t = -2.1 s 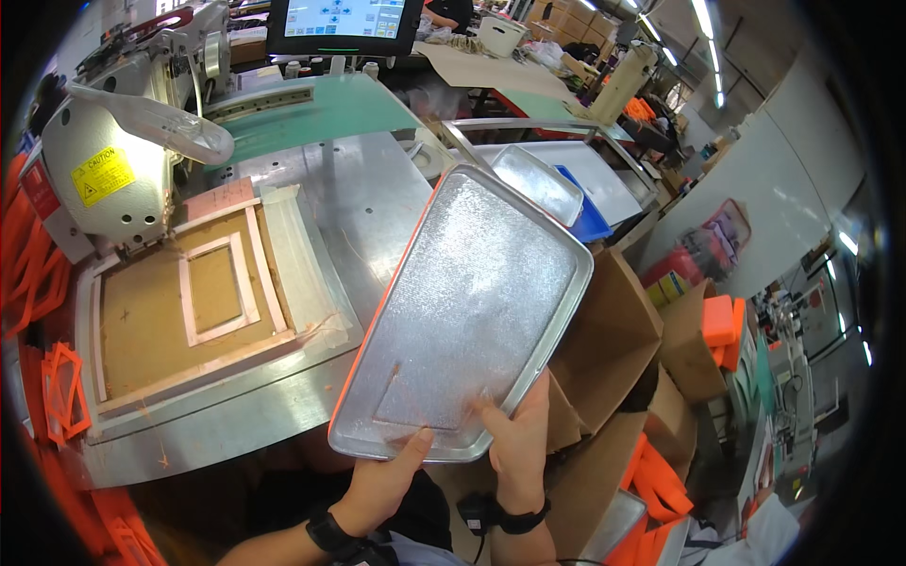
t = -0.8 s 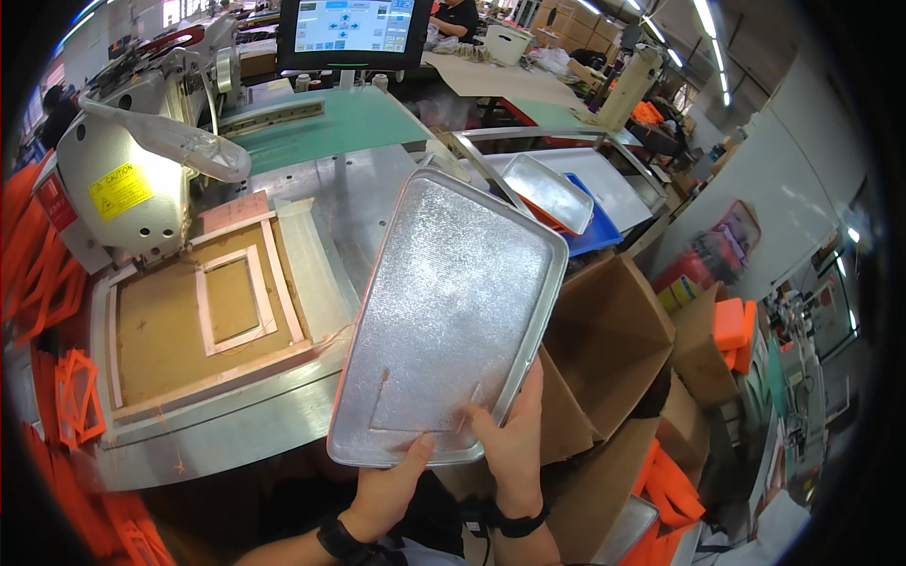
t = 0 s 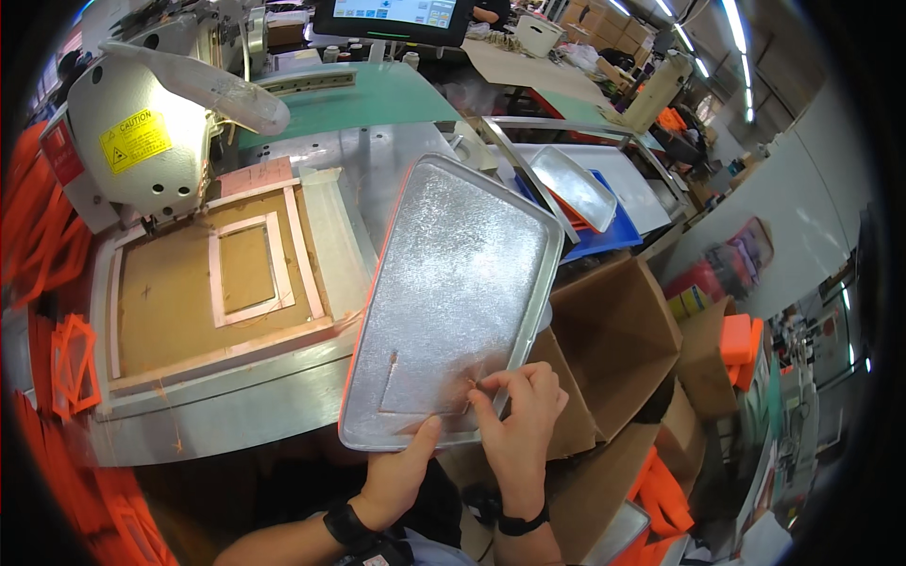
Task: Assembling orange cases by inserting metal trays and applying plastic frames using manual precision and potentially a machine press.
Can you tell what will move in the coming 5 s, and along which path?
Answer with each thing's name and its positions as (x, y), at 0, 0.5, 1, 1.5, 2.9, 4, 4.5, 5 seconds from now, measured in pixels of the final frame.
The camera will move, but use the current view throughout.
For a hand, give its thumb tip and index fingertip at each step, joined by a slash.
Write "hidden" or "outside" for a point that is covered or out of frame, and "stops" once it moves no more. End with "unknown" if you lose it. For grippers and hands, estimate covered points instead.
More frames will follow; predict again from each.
right hand: (473, 398)/(490, 388) (510, 432)/(520, 426) (497, 388)/(507, 381) (507, 426)/(490, 404) (503, 432)/(479, 413) (505, 426)/(483, 408) (501, 422)/(482, 400) (490, 396)/(499, 393)

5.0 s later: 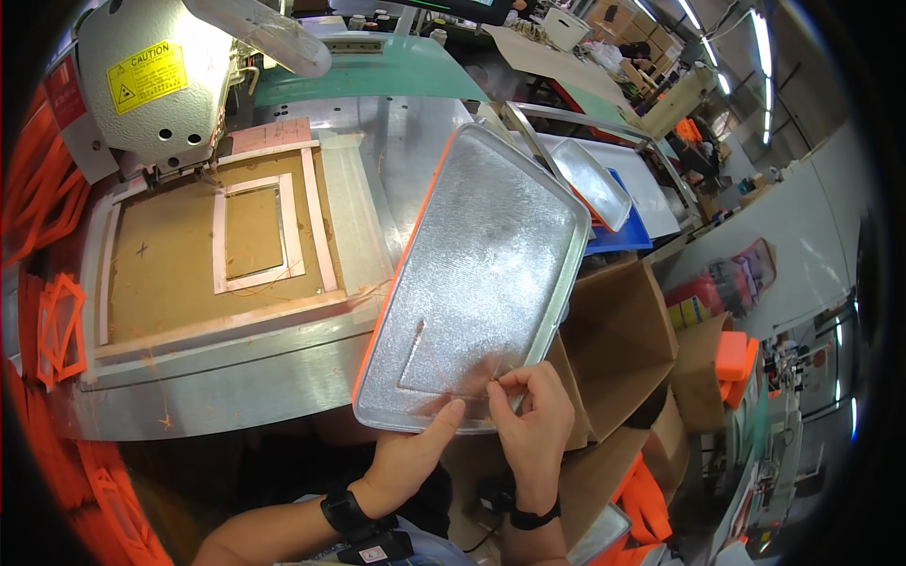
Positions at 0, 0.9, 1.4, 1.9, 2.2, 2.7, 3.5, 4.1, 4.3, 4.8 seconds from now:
left hand: (456, 410)/(449, 388) (452, 404)/(450, 384) (420, 398)/(422, 369) (425, 401)/(428, 382) (421, 395)/(428, 380) (423, 397)/(429, 384) (428, 396)/(438, 381) (411, 403)/(432, 389) (400, 414)/(437, 383) (410, 414)/(442, 390)
right hand: (500, 387)/(509, 385) (513, 386)/(528, 368) (520, 362)/(524, 342) (482, 416)/(483, 388) (483, 413)/(483, 385) (485, 411)/(487, 384) (479, 413)/(467, 387) (477, 419)/(469, 383) (455, 435)/(436, 397) (435, 406)/(438, 390)

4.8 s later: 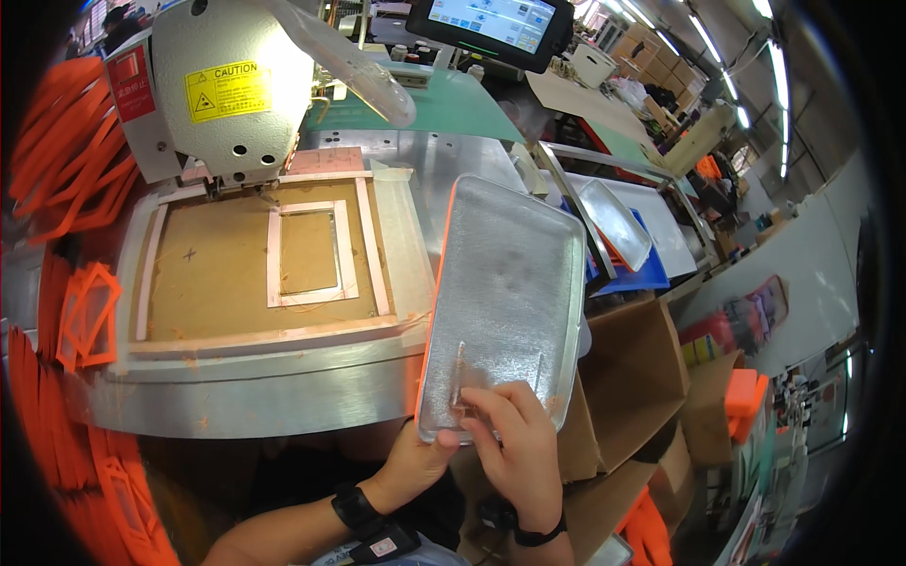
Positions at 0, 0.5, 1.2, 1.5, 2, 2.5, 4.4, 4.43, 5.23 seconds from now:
left hand: (446, 432)/(472, 413) (455, 435)/(479, 412) (458, 436)/(481, 407) (460, 435)/(483, 410) (462, 434)/(483, 410) (461, 435)/(481, 412) (473, 430)/(484, 419) stops
right hand: (467, 426)/(472, 411) (478, 427)/(467, 412) (487, 434)/(465, 406) (490, 438)/(466, 411) (488, 435)/(471, 412) (500, 437)/(479, 418) (503, 381)/(478, 360) (503, 382)/(478, 362) (493, 371)/(493, 357)

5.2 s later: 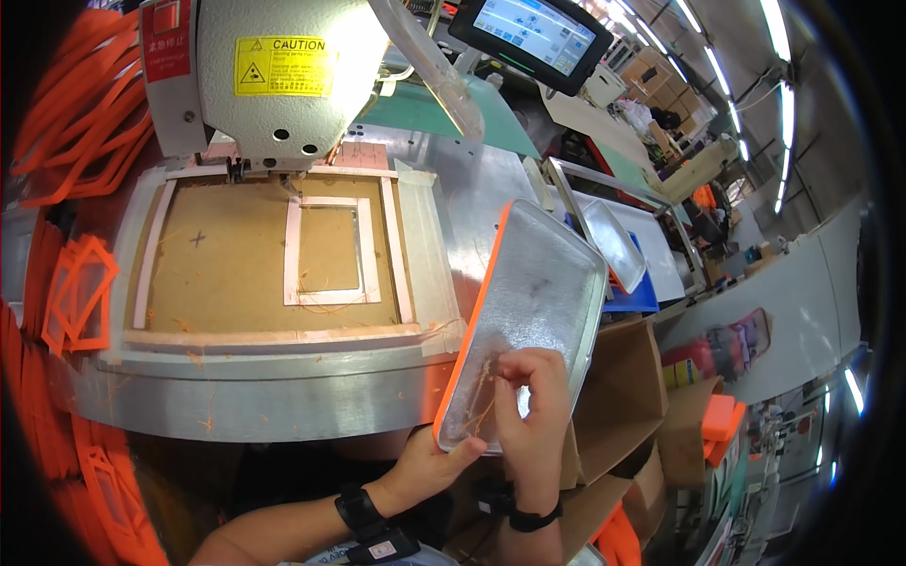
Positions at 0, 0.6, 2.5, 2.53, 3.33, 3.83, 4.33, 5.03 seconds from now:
right hand: (503, 382)/(506, 368) (495, 361)/(505, 352) (518, 397)/(505, 362) (519, 397)/(505, 361) (519, 399)/(498, 368) (522, 388)/(508, 369) (520, 390)/(506, 371) (523, 405)/(501, 383)

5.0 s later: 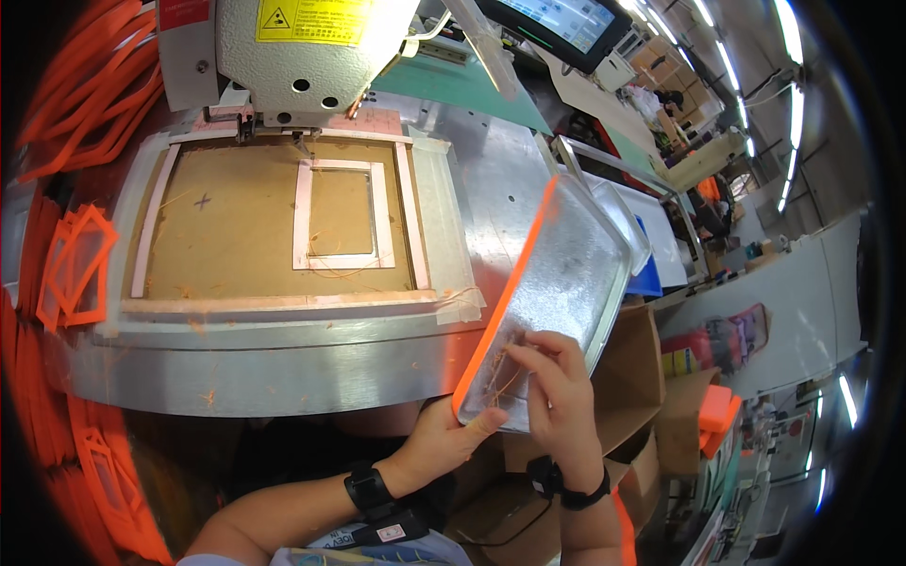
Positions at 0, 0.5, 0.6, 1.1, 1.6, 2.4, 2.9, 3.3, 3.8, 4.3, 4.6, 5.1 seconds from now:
orange first-aid case shell with silver lining: (548, 303) (543, 302) (539, 302) (544, 305) (539, 307) (543, 304) (546, 306) (544, 303) (573, 335) (626, 329) (626, 343) (606, 312)
left hand: (501, 410)/(501, 403) (495, 413)/(497, 397) (493, 412)/(496, 394) (496, 412)/(497, 394) (500, 408)/(502, 397) (498, 413)/(498, 399) (501, 412)/(502, 404) (497, 410)/(503, 398) (525, 484)/(540, 443) (456, 462)/(459, 444) (480, 450)/(487, 425) (551, 436)/(554, 386)
right hand: (535, 381)/(514, 357) (528, 385)/(510, 356) (523, 384)/(508, 357) (524, 381)/(516, 360) (524, 383)/(514, 367) (512, 367)/(516, 361) (534, 406)/(511, 376) (527, 428)/(516, 407) (577, 440)/(591, 422) (655, 436)/(648, 417) (647, 441)/(644, 422) (600, 446)/(608, 413)

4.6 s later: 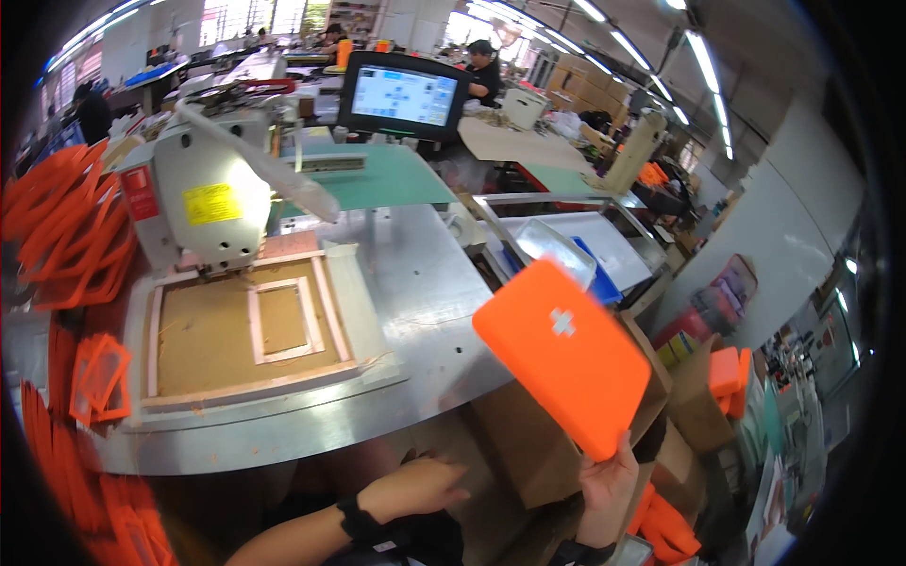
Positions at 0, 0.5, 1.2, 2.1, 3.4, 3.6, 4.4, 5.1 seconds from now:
orange first-aid case shell with silver lining: (565, 354) (514, 336) (456, 359) (455, 361) (448, 356) (450, 353) (441, 348) (435, 347)
left hand: (459, 486)/(462, 464) (494, 454)/(492, 412) (465, 453)/(467, 422) (457, 459)/(460, 426) stops
right hand: (622, 432)/(613, 416) (554, 451)/(556, 420) (581, 421)/(593, 399) (555, 437)/(548, 413) (549, 436)/(535, 419) (542, 434)/(538, 422) (534, 432)/(540, 412) (531, 434)/(528, 420)

